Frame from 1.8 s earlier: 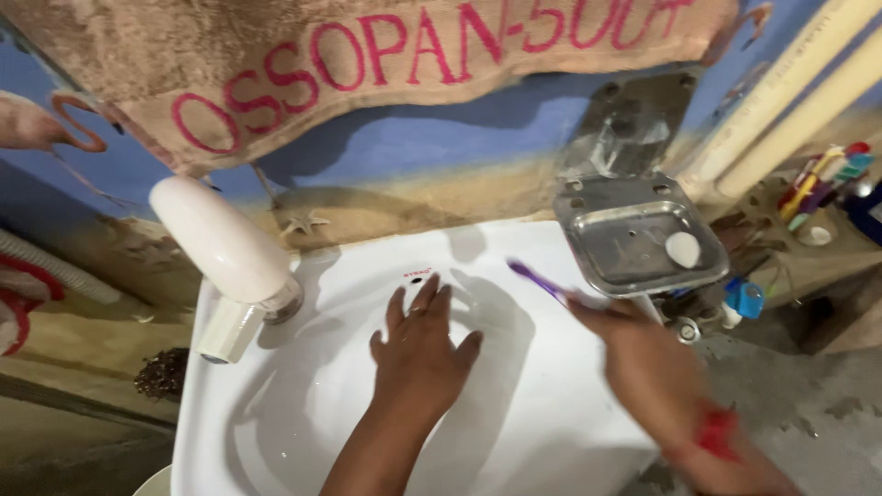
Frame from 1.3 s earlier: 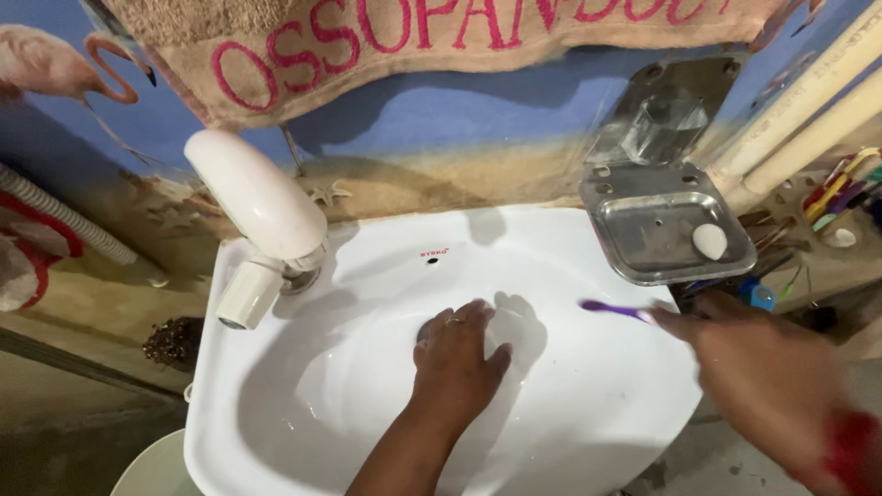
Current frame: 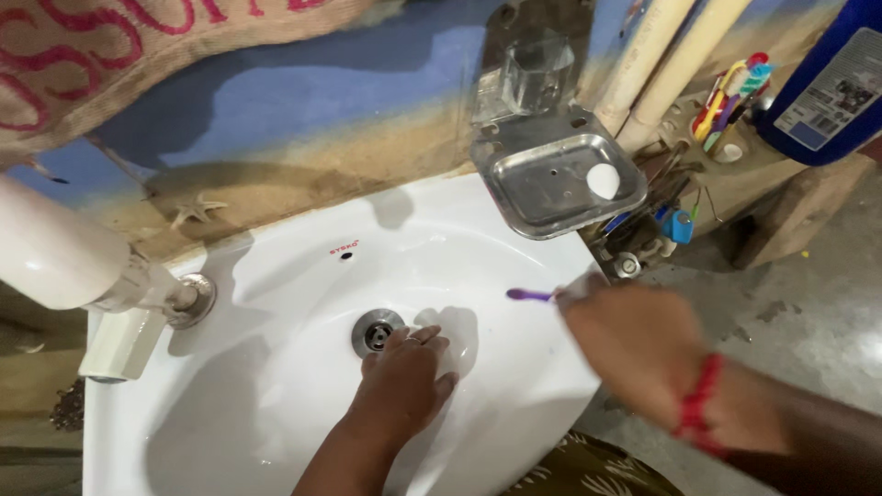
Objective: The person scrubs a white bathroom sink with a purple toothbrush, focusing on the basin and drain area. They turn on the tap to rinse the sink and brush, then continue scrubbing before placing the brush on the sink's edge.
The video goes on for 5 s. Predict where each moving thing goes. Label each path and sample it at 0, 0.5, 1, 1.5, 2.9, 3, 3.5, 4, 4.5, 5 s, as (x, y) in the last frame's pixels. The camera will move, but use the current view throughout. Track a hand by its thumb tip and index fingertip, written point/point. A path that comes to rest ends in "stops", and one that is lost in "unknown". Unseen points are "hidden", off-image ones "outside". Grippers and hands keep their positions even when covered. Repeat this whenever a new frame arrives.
purple toothbrush: (549, 296) (518, 329) (492, 385) (503, 369) (605, 239) (573, 293) (575, 351) (606, 334) (514, 358) (504, 293)
left hand: (451, 381)/(440, 345) (443, 387)/(421, 348) (443, 416)/(414, 385) (421, 413)/(404, 378) (417, 411)/(402, 377) stops
right hand: (587, 321)/(588, 313) (558, 347)/(550, 345) (547, 387)/(535, 389) (555, 398)/(548, 396) (649, 279)/(601, 248) (660, 299)/(601, 274) (648, 355)/(590, 341) (701, 395)/(666, 378) (559, 340)/(529, 340) (533, 288)/(537, 278)

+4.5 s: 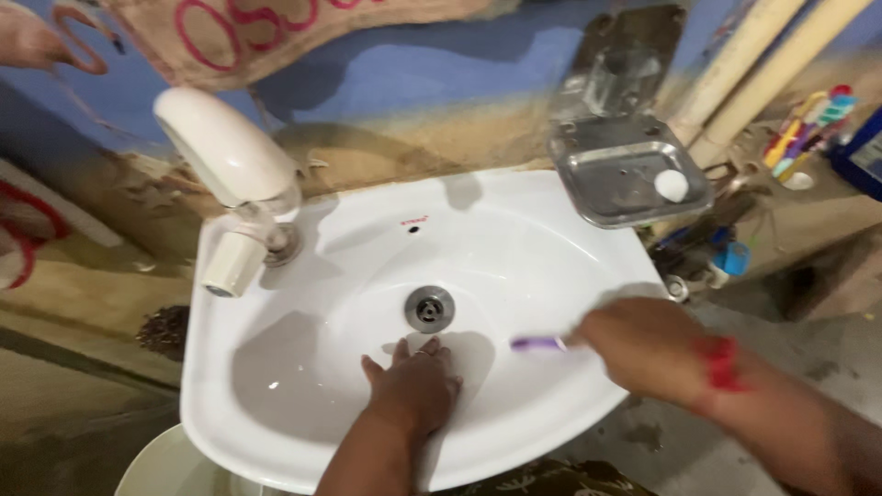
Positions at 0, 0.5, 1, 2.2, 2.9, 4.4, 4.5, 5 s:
purple toothbrush: (555, 343) (553, 283) (537, 263) (502, 271) (562, 327) (452, 465) (500, 466) (532, 442)
left hand: (454, 378)/(442, 350) (452, 379)/(442, 351) (453, 378)/(440, 352) (449, 366)/(434, 342) (391, 349)/(376, 316) (356, 359)/(355, 342) stops
right hand: (603, 331)/(572, 329) (583, 280)/(587, 273) (587, 269)/(568, 259) (533, 283)/(518, 273) (563, 360)/(535, 358) (525, 432)/(477, 446) (554, 419)/(507, 438) (561, 396)/(546, 407)

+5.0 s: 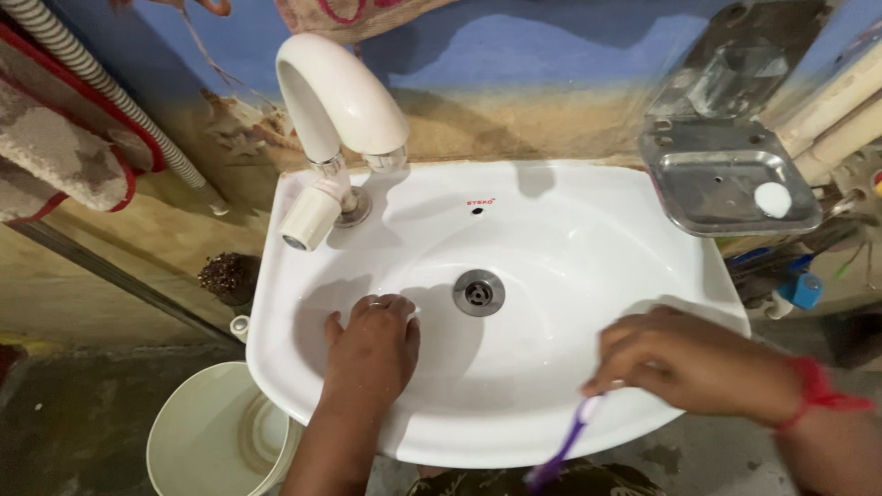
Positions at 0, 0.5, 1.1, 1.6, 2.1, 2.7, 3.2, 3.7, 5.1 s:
purple toothbrush: (575, 430) (617, 408) (591, 356) (512, 315) (534, 219) (511, 201) (418, 227) (386, 198) (527, 105)
left hand: (411, 324)/(410, 309) (412, 324)/(409, 311) (411, 324)/(410, 307) (411, 326)/(409, 310) (413, 330)/(410, 313) (414, 332)/(416, 309) (336, 243)/(286, 200) (342, 234)/(310, 234) (410, 171)/(317, 21)
right hand: (611, 390)/(593, 399) (662, 369)/(639, 385) (644, 328)/(629, 331) (570, 323)/(537, 312) (590, 244)/(582, 244) (550, 235)/(543, 214) (459, 257)/(434, 230) (466, 234)/(432, 202) (560, 155)/(539, 120)

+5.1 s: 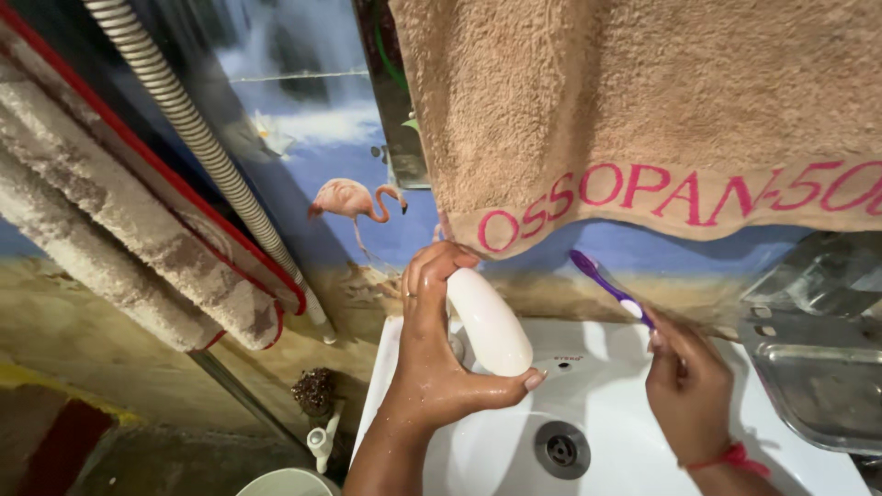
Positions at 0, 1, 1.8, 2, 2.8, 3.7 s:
purple toothbrush: (617, 293) (626, 307) (648, 346) (654, 331) (679, 332) outside
left hand: (529, 378)/(469, 261) (542, 378)/(426, 270) (560, 431)/(518, 333) (557, 428)/(517, 333) (551, 424)/(519, 333) (541, 412)/(516, 327)
right hand: (649, 341)/(630, 310) (664, 352)/(656, 334) (701, 368)/(691, 362) (704, 365)/(698, 353) (727, 354)/(726, 352) outside

